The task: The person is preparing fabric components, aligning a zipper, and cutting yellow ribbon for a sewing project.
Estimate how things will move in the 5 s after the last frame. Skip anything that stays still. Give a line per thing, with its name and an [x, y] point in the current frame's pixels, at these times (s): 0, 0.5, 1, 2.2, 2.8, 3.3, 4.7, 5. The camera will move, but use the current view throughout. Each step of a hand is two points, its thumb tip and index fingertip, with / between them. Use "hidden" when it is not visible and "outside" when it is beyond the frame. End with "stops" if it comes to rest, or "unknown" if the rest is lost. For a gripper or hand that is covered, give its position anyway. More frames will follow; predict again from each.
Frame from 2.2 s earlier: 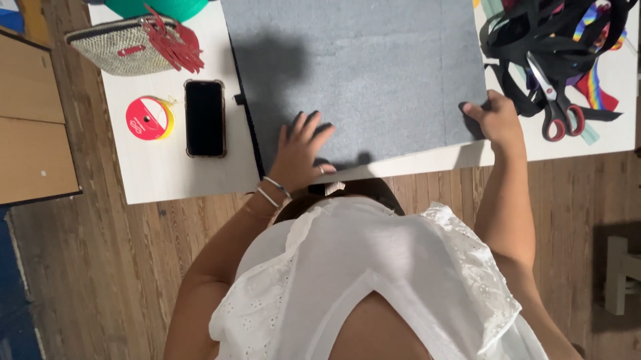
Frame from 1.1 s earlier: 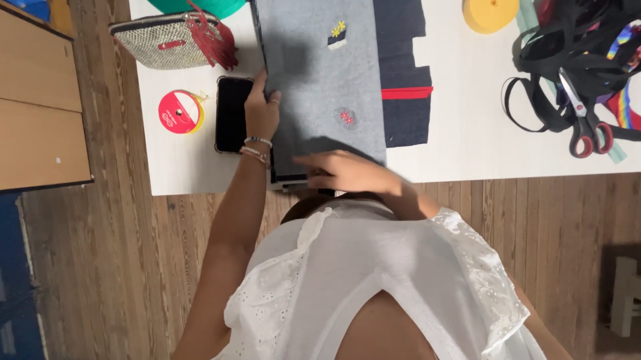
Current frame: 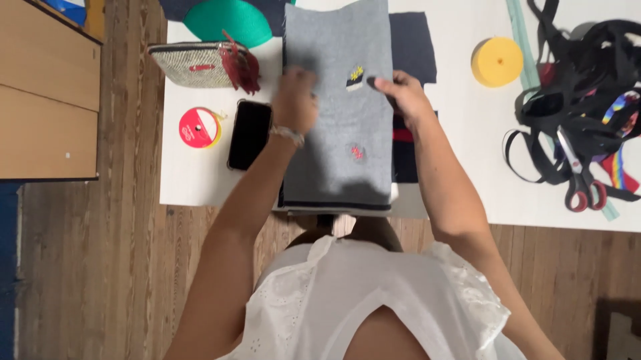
gray embroidered denim fabric: [337, 105] [330, 140] [334, 169] [338, 153] [350, 97] outside outside outside
left hand: [311, 100]/[317, 82] [360, 149]/[351, 146] [296, 167]/[290, 151] [299, 173]/[294, 146] [312, 74]/[316, 60] outside outside outside
right hand: [374, 81]/[376, 77] [372, 121]/[368, 115] [392, 167]/[385, 167] [373, 137]/[376, 126] [396, 129]/[399, 93] outside outside outside

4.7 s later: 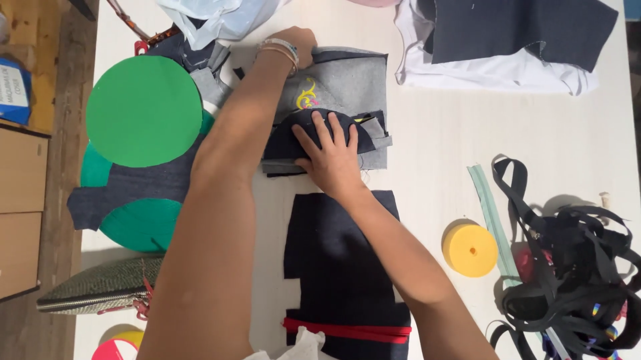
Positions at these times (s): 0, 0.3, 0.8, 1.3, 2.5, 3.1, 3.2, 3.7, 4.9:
navy fabric panel with red zipper: [343, 280] [343, 280] [343, 280] [343, 280] [306, 319] stops
yellow ribbon roll: [470, 250] [470, 250] [470, 250] [470, 250] [470, 250] [467, 240] [462, 236] [371, 333] outside
folded dark denim rectangle: hidden [330, 22] [341, 75] hidden hidden hidden hidden hidden hidden
left hand: [306, 55]/[304, 48] [319, 51]/[321, 34] [307, 67]/[319, 41] [251, 288]/[264, 263] outside/[294, 349] [351, 313]/[339, 290] [355, 308]/[344, 285] outside/[363, 324] outside
right hand: [297, 161]/[296, 128] [296, 162]/[293, 128] [299, 154]/[301, 122] [513, 329]/[511, 314] outside [463, 289]/[494, 240] [456, 280]/[480, 234] outside outside

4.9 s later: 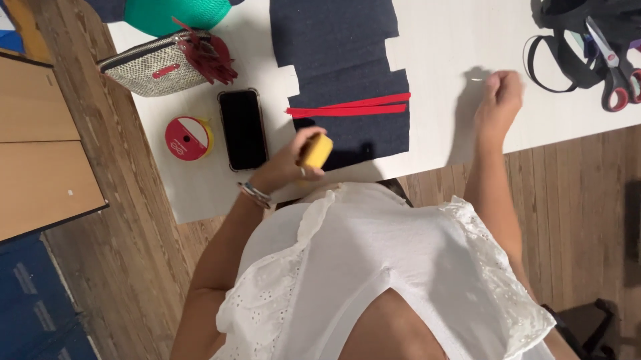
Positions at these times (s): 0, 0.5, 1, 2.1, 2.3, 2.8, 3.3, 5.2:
navy fabric panel with red zipper: [343, 68] [356, 55] [372, 56] stops
yellow ribbon roll: [317, 153] [321, 125] [342, 120] [335, 141] [330, 134] [329, 161] [331, 161] hidden
small sewing pin: [478, 79] [499, 53] stops
left hand: [328, 176]/[326, 132] [339, 143]/[330, 98] [355, 153]/[349, 92] [340, 138]/[349, 119] [338, 131]/[346, 113] [340, 154]/[345, 134] [336, 166]/[342, 132] unknown
right hand: [490, 74]/[485, 85] [357, 119]/[364, 83] [353, 133]/[359, 103] [412, 129]/[424, 116] [403, 137]/[403, 124] [400, 145]/[399, 146] [408, 144]/[406, 145] outside

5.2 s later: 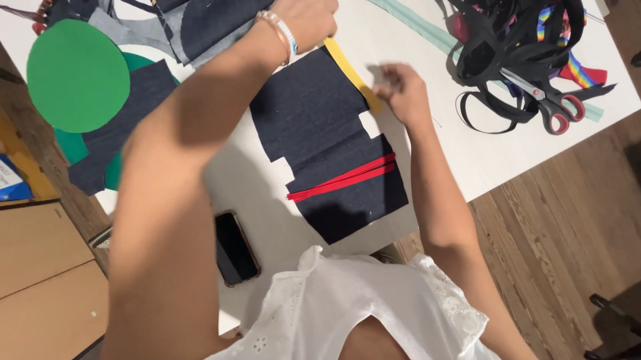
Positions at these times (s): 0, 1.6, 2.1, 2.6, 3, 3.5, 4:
yellow ribbon roll: hidden hidden hidden [293, 51] [220, 95] hidden hidden
right hand: [371, 88]/[381, 73] [384, 107]/[386, 107] [379, 106]/[388, 102] [331, 22]/[338, 31] [340, 23]/[337, 30] [267, 51]/[257, 47] [255, 59]/[257, 63]

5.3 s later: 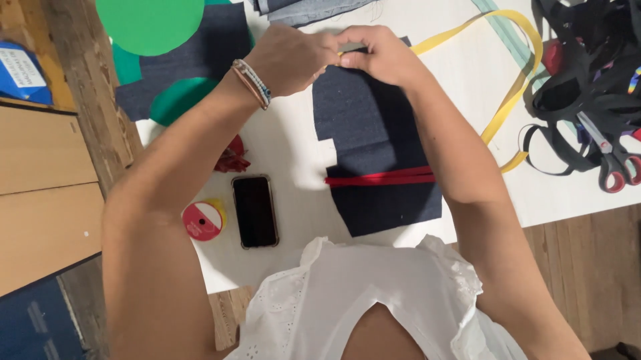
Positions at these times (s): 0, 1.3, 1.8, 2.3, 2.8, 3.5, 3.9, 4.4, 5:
yellow ribbon roll: hidden [374, 164] [358, 163] [289, 188] [327, 204] [395, 250] [407, 260] [409, 287] [423, 287]
left hand: [312, 57]/[317, 64] [390, 137]/[390, 144] [366, 145]/[387, 133] [303, 173]/[305, 169] [331, 188]/[337, 177] [396, 236]/[405, 213] [416, 247]/[414, 236] [415, 260]/[424, 247] [426, 264]/[433, 246]
right hand: [340, 60]/[330, 48] [441, 132]/[442, 103] [388, 132]/[386, 134] [370, 141]/[375, 137] [524, 157]/[517, 155] [511, 157]/[511, 151] [462, 247]/[444, 250] [444, 260]/[429, 260] [450, 268]/[434, 265]

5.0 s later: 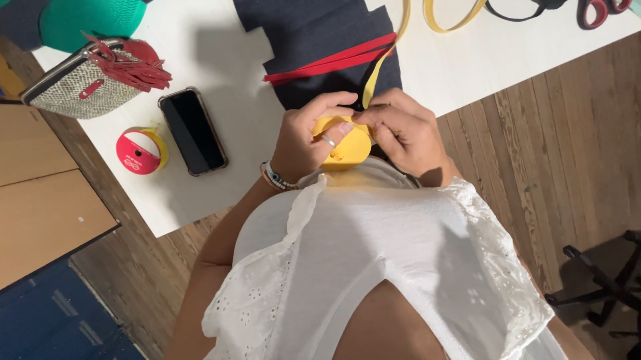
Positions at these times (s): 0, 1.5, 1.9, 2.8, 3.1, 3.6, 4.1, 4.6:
yellow ribbon roll: [343, 141] [315, 69] [299, 79] [195, 53] [188, 52] [177, 51] stops
yellow ribbon strip: hidden hidden hidden [410, 19] [410, 19] outside outside outside
red and black scissors: [601, 8] [381, 105] [351, 106] [514, 44] stops
left hand: [348, 120]/[353, 98] [323, 75]/[312, 53] [313, 84]/[298, 65] [179, 31]/[180, 22] [204, 17]/outside [304, 77]/[313, 70] [246, 75]/[262, 65] [312, 85]/[309, 66]
right hand: [373, 116]/[357, 120] [391, 148]/[379, 104] [371, 155]/[357, 102] [512, 78]/[519, 66] [428, 62]/[412, 44] [313, 70]/[297, 13] [319, 69]/[312, 73] [341, 53]/[324, 55]

